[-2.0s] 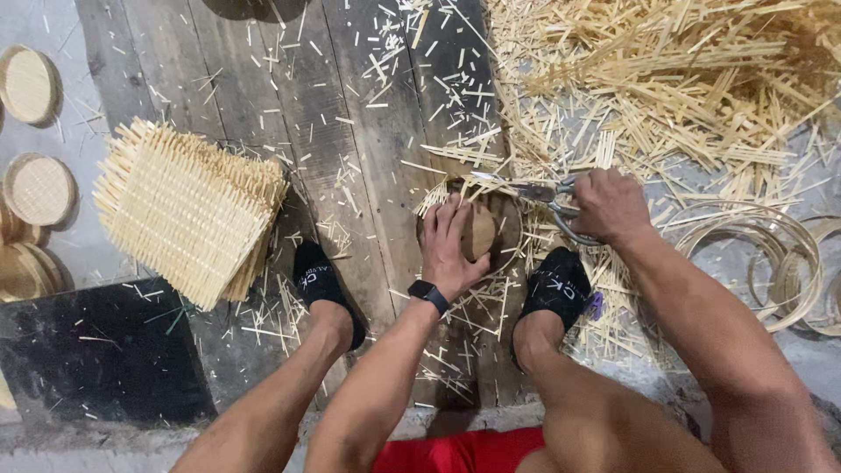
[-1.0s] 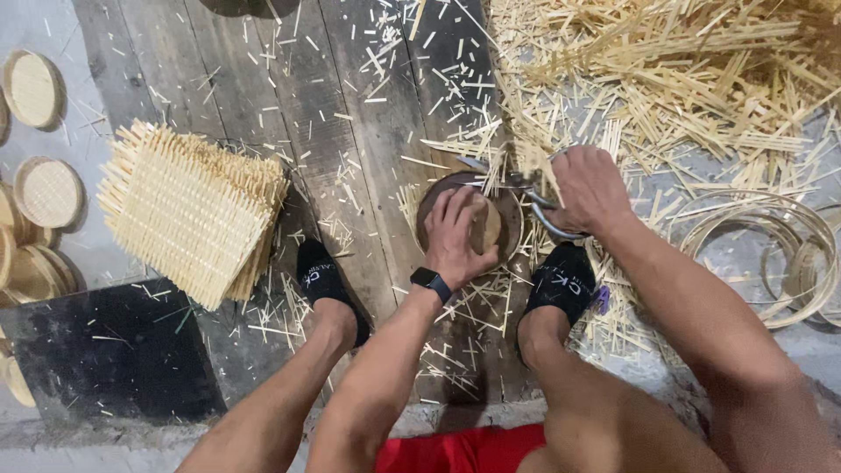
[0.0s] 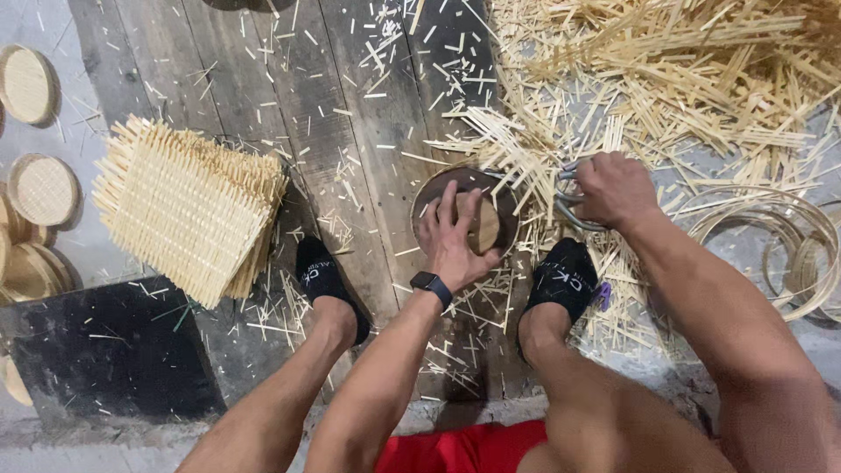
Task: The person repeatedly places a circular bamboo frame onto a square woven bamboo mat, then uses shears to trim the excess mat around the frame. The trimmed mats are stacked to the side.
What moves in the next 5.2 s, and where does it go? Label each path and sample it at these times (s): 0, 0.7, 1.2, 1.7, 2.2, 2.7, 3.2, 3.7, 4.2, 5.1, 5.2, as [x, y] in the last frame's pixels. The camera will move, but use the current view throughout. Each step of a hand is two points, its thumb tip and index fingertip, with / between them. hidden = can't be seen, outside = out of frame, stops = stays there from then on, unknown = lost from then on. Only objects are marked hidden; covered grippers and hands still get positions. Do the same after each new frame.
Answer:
metal shears: [552, 188] [531, 186] [629, 135] stops
round dark wooden mold: [467, 218] [472, 229] [471, 233] [489, 235] [483, 230] [475, 215] [507, 214] [563, 217] [521, 212] [465, 187] [467, 186]
round woven mat with bamboo rim: [467, 217] [472, 228] [471, 231] [490, 232] [484, 228] [475, 214] [490, 183] [403, 100] outside hidden hidden
square woven bamboo mat: [181, 213] [181, 213] [181, 213] [181, 213] [181, 213] [181, 213] [181, 213] [181, 213] [181, 213] [158, 182] [159, 183]
left hand: [489, 254]/[475, 191] [470, 280]/[501, 219] [443, 194]/[420, 181] [474, 177]/[461, 182] [437, 236]/[435, 235] [459, 251]/[464, 249] [463, 221]/[458, 194] [329, 95]/[339, 96] [474, 162]/[462, 173] [246, 233]/[197, 199] [239, 231]/[199, 200]
right hand: [565, 194]/[588, 184] [555, 190]/[566, 180] [606, 174]/[677, 142] [523, 206]/[531, 207] [530, 227]/[531, 224] [522, 234]/[523, 237] [491, 226]/[523, 188] [602, 232]/[576, 195] [560, 222]/[536, 190] [501, 203]/[504, 220] [504, 204]/[507, 221]

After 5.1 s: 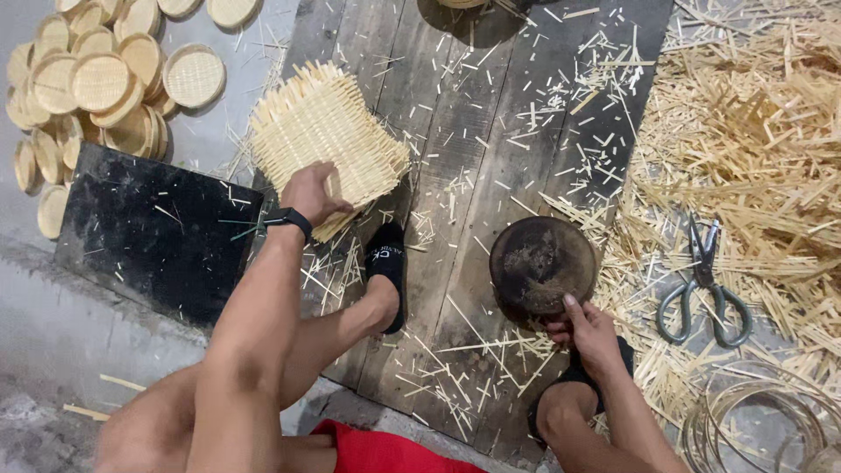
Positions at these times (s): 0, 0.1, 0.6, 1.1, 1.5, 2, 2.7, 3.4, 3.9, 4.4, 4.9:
square woven bamboo mat: [319, 138] [319, 139] [444, 125] [543, 278] [528, 284] [552, 282] stops
thin circular bamboo frame: hidden hidden hidden hidden outside outside [603, 329] [554, 272] [540, 283] stops
left hand: [349, 210]/[330, 164] [347, 205]/[332, 166] [433, 214]/[441, 194] [493, 274]/[479, 257] [479, 273]/[469, 259] [484, 256]/[470, 231] [544, 233]/[544, 259] [502, 239]/[501, 234] [491, 260]/[490, 249] [492, 258]/[487, 247] [495, 262]/[490, 258]
right hand: [568, 297]/[560, 313] [569, 299]/[561, 315] [626, 297]/[600, 293] [585, 302]/[595, 300] [591, 317]/[607, 311] outside [726, 292]/[694, 322] [615, 289]/[624, 282] [596, 294]/[604, 291] [593, 292]/[602, 288] [592, 292]/[596, 293]

